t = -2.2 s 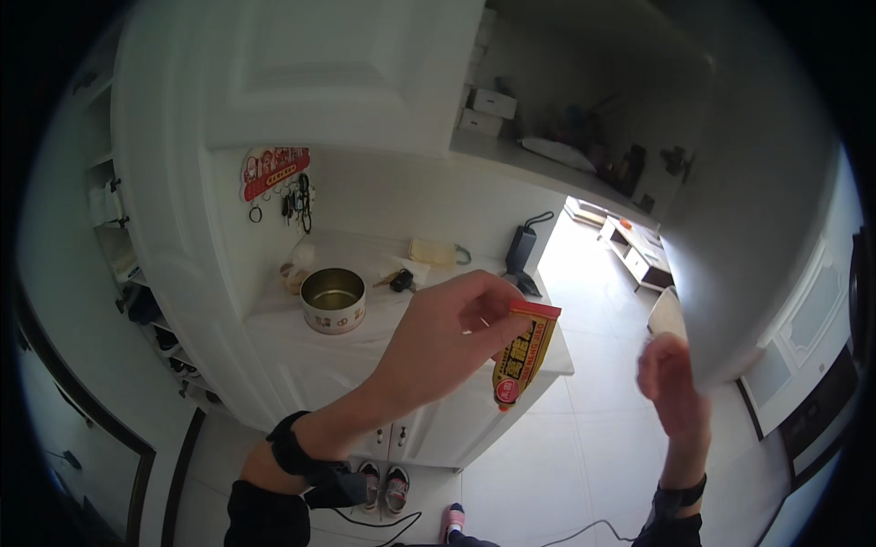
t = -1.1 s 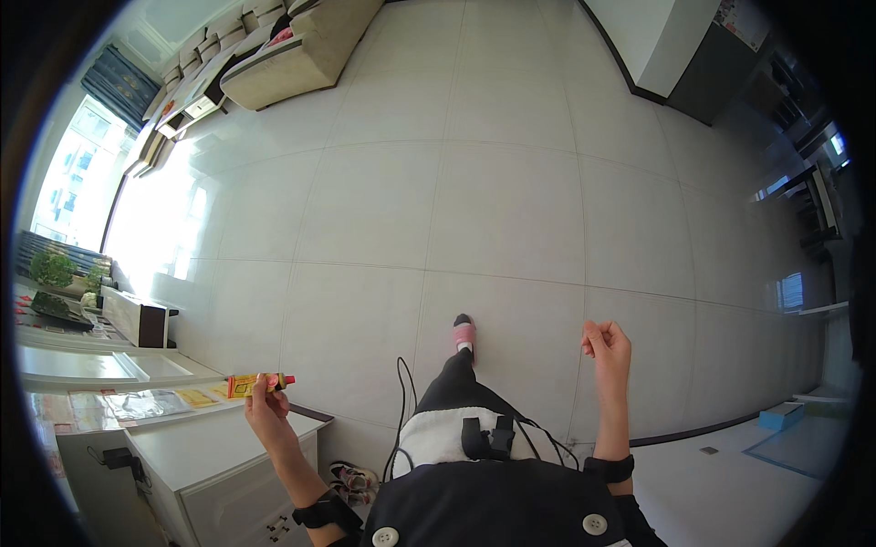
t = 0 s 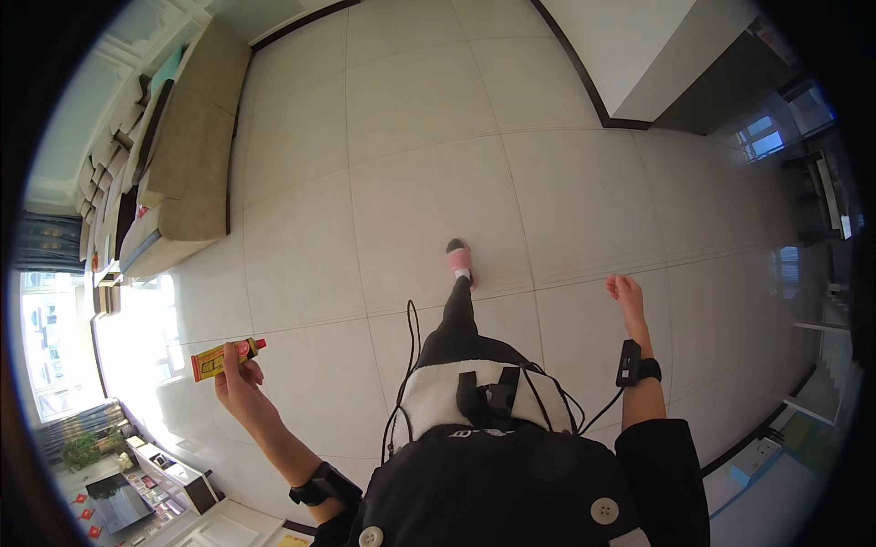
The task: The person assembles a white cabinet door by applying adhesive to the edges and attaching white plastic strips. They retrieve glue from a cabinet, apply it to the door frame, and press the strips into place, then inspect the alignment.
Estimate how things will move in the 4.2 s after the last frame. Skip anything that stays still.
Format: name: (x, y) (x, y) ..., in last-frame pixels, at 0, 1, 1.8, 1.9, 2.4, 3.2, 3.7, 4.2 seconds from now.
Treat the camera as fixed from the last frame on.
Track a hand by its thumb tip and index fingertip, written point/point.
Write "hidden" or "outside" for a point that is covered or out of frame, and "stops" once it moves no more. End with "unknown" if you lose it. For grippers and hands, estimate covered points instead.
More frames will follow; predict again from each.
yellow glue tube: (224, 358) outside outside outside outside outside outside outside
small red glue cap: (260, 343) outside outside outside outside outside hidden hidden
left hand: (226, 342)/(237, 349) outside outside outside outside outside outside outside
right hand: (616, 280)/(608, 284) (585, 64)/(584, 69) outside outside outside outside outside outside

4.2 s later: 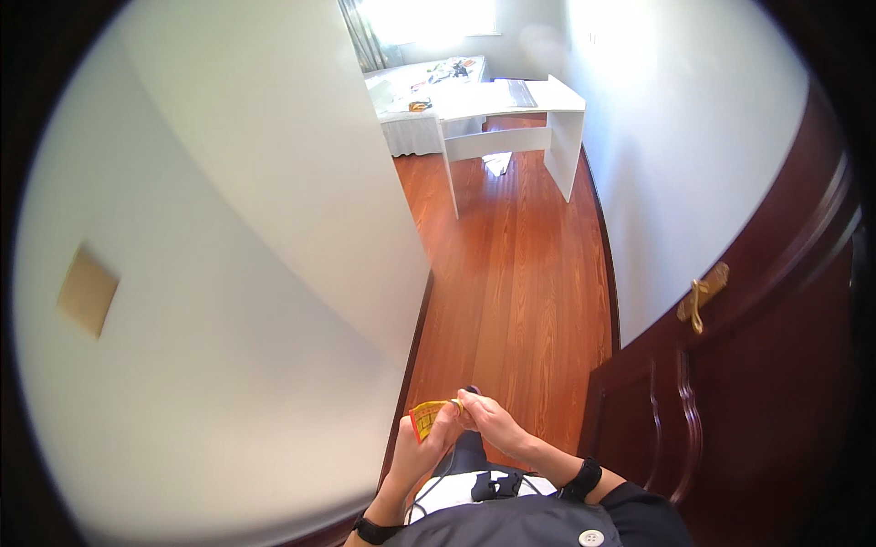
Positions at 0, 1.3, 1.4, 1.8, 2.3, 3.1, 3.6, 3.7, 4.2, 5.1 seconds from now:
yellow glue tube: (431, 416) (442, 92) (438, 92) (430, 100) (433, 109) (451, 121) stops
small red glue cap: hidden (453, 103) (455, 101) (444, 105) hidden hidden (474, 110) stops
left hand: (451, 406)/(457, 419) (446, 86)/(446, 94) (444, 87)/(445, 91) (439, 95)/(440, 98) (441, 105)/(443, 107) (449, 119)/(454, 120) stops
right hand: (462, 390)/(457, 412) (452, 96)/(453, 97) (451, 94)/(451, 96) (445, 96)/(443, 100) (446, 106)/(447, 109) (461, 111)/(457, 108) (448, 126)/(445, 119) (448, 126)/(445, 119) (447, 122)/(445, 116) (450, 118)/(446, 115)

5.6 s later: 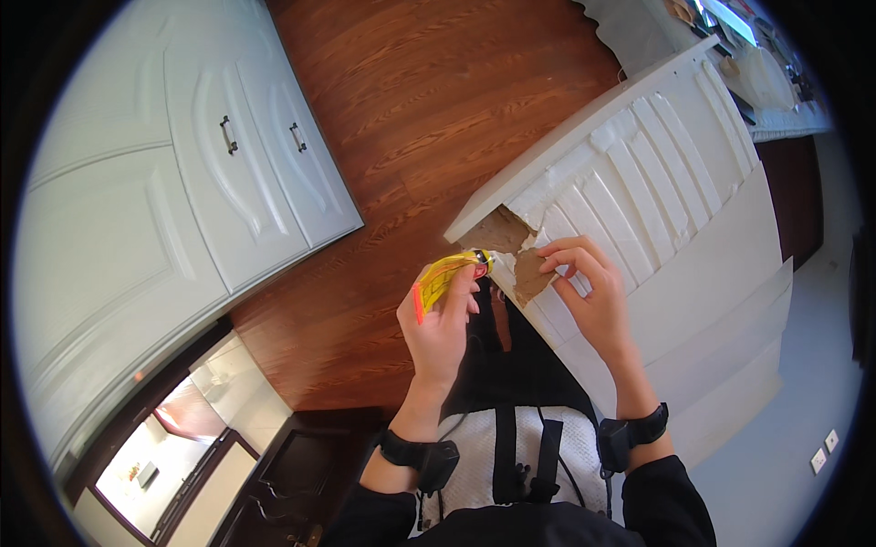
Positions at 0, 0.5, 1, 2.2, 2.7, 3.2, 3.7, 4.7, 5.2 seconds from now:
yellow glue tube: (445, 275) (481, 255) (444, 283) (449, 284) (452, 278) (481, 238) (500, 230) (478, 288) (437, 290)
triangular white panel piece: (527, 206) (527, 206) (527, 206) (527, 206) (541, 210) (590, 207) stops
left hand: (470, 271)/(473, 270) (485, 250)/(488, 243) (462, 269)/(457, 269) (466, 271)/(469, 272) (469, 263)/(473, 264) (503, 228)/(496, 221) (517, 221)/(514, 211) (492, 280)/(485, 270) (455, 276)/(449, 271)
right hand: (558, 276)/(550, 264) (573, 281)/(559, 263) (483, 254)/(443, 256) (550, 222)/(562, 201) (563, 210)/(569, 205) (519, 232)/(488, 227) (532, 209)/(503, 209) (504, 260)/(487, 268) (473, 259)/(443, 263)

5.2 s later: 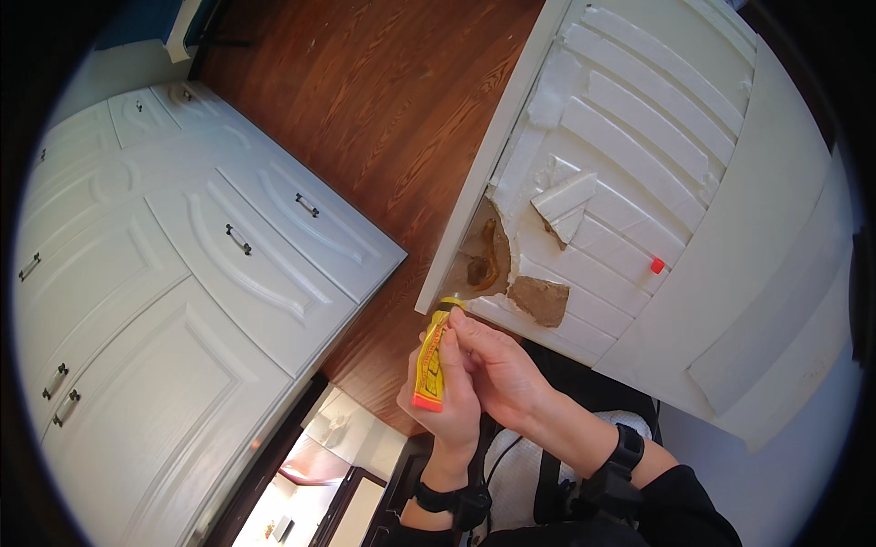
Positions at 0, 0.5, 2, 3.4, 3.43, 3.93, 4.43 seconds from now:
yellow glue tube: (435, 354) (441, 354) (435, 346) (212, 435) (207, 428) (132, 356) hidden
small red glue cap: (657, 265) (657, 265) (657, 265) (255, 536) (248, 539) (242, 485) hidden
left hand: (447, 336)/(445, 329) (452, 339)/(447, 333) (445, 331)/(463, 316) (215, 441)/(239, 453) (212, 437)/(236, 446) (132, 445)/(166, 419) unknown
right hand: (462, 311)/(436, 322) (460, 316)/(444, 324) (577, 326)/(574, 311) (285, 531)/(265, 543) (283, 536)/outside (242, 472)/(271, 454) unknown

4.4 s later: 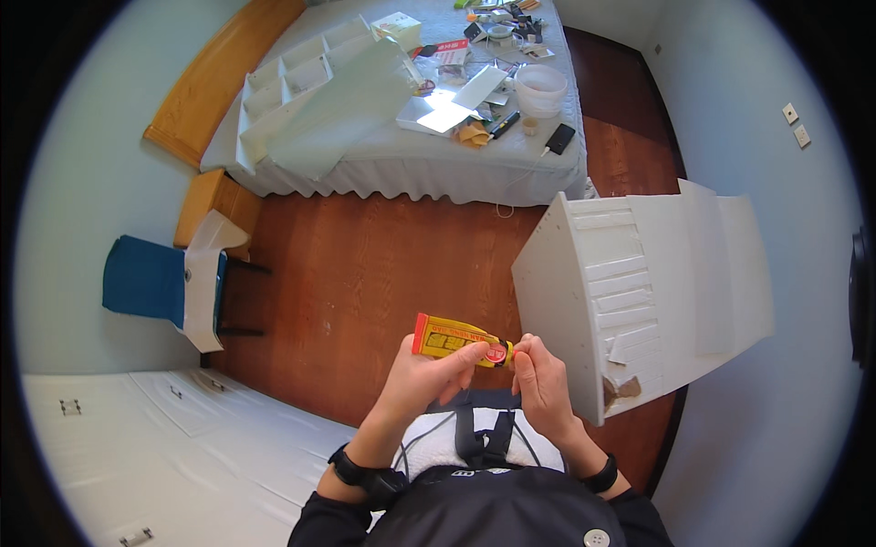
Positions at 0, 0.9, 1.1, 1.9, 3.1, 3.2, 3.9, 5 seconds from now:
yellow glue tube: (460, 342) (399, 101) (399, 84) (404, 57) (448, 64) (448, 67) hidden hidden
small red glue cap: (519, 356) (440, 99) (434, 82) (410, 42) (459, 49) (459, 53) hidden hidden
left hand: (481, 344)/(485, 353) (382, 90)/(390, 100) (376, 72)/(390, 85) (393, 62)/(399, 60) (433, 67)/(442, 64) (433, 70)/(442, 67) (446, 85)/(447, 86) (602, 348)/(620, 351)
right hand: (527, 350)/(516, 369) (447, 98)/(450, 113) (442, 82)/(441, 95) (476, 87)/(464, 95) (496, 141)/(474, 147) (496, 143)/(475, 150) (543, 298)/(534, 304) (616, 401)/(622, 396)

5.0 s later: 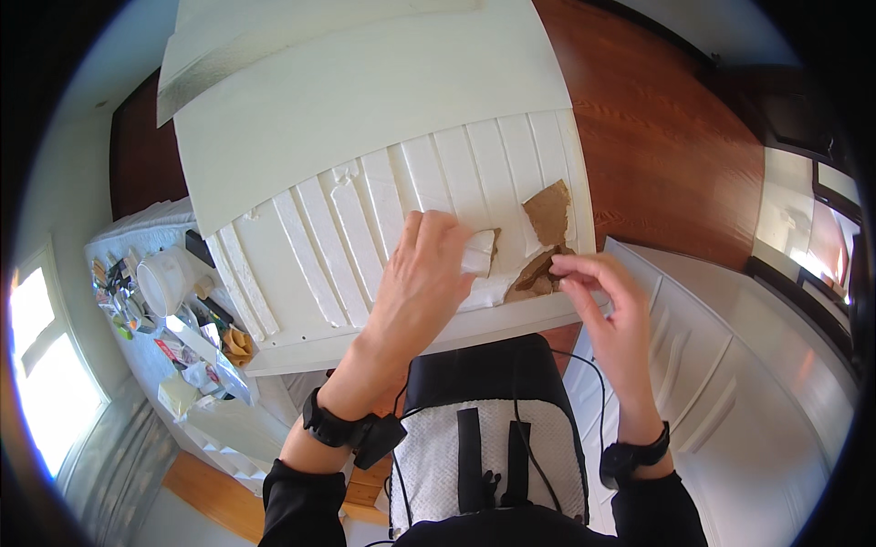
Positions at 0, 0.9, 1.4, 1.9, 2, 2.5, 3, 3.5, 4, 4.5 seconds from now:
triangular white panel piece: (478, 252) (533, 324) (565, 363) (557, 342) (556, 338) (593, 279) (573, 299) (561, 284) (563, 285) (554, 314)
left hand: (461, 273)/(466, 239) (493, 336)/(497, 317) (525, 360)/(528, 347) (553, 367)/(554, 353) (558, 360)/(558, 346) (534, 326)/(528, 315) (530, 343)/(528, 332) (524, 326)/(522, 317) (523, 317)/(515, 304) (525, 337)/(523, 326)
right hand: (570, 282)/(564, 261) (554, 346)/(560, 334) (582, 339)/(577, 327) (588, 347)/(579, 340) (587, 349)/(579, 339) (615, 297)/(608, 286) (599, 312)/(597, 304) (586, 298)/(588, 290) (579, 318)/(581, 294) (568, 336)/(573, 324)

